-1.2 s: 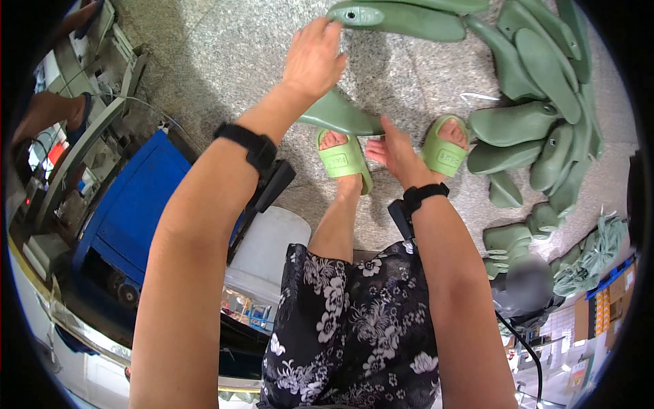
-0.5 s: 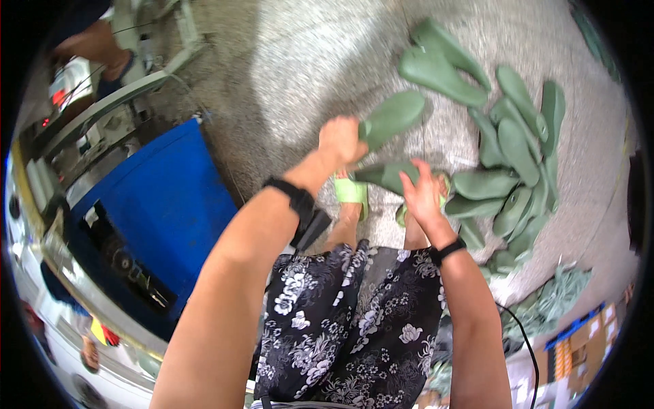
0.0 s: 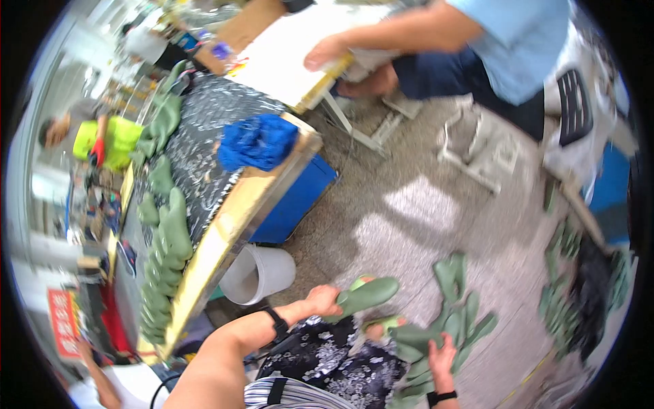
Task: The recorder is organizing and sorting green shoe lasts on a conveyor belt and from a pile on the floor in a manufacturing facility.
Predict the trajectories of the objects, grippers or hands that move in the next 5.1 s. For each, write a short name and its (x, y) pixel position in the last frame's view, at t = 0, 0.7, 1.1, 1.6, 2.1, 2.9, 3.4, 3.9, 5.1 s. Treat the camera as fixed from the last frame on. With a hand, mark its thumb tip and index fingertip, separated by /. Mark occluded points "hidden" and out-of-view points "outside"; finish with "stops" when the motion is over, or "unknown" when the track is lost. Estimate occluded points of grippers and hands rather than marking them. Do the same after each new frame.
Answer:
green shoe last: (414, 336) (293, 302) (188, 175) (189, 168) (191, 173) stops
green shoe last: (363, 297) (246, 268) (181, 207) (181, 198) stops
green shoe last: (446, 281) (446, 281) (446, 281) (446, 281) (446, 281) (446, 281) (447, 283) (437, 298) (226, 293)
green shoe last: (458, 271) (458, 271) (458, 271) (458, 271) (458, 271) (458, 271) (460, 282) (438, 275) (158, 287)
left hand: (339, 312)/(335, 300) (237, 301)/(238, 285) (182, 229)/(185, 230) (198, 211)/(184, 206) (186, 220)/(170, 208) (428, 307)/(437, 297) (453, 274)/(460, 273) (436, 281)/(433, 274) (170, 279)/(194, 289)
right hand: (431, 345)/(443, 334) (340, 280)/(355, 247) (176, 135)/(186, 117) (202, 191)/(215, 170) (268, 260)/(276, 250) (417, 369)/(411, 367) (446, 286)/(442, 284) (441, 305)/(437, 299) (227, 250)/(220, 275)

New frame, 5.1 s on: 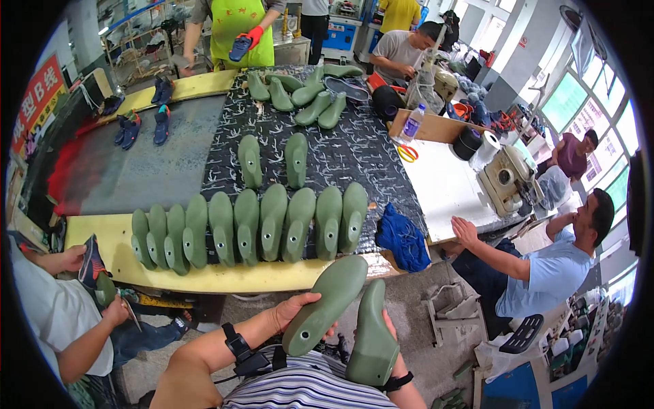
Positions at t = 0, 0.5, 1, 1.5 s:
green shoe last: (372, 335) (372, 234) (346, 174) (338, 164)
green shoe last: (327, 305) (324, 216) (329, 165) (327, 158)
left hand: (316, 293)/(337, 316) (317, 204)/(340, 218) (323, 173)/(330, 183) (345, 198)/(342, 200)
right hand: (386, 311)/(362, 318) (376, 208)/(353, 213) (351, 165)/(338, 171) (354, 153)/(355, 158)

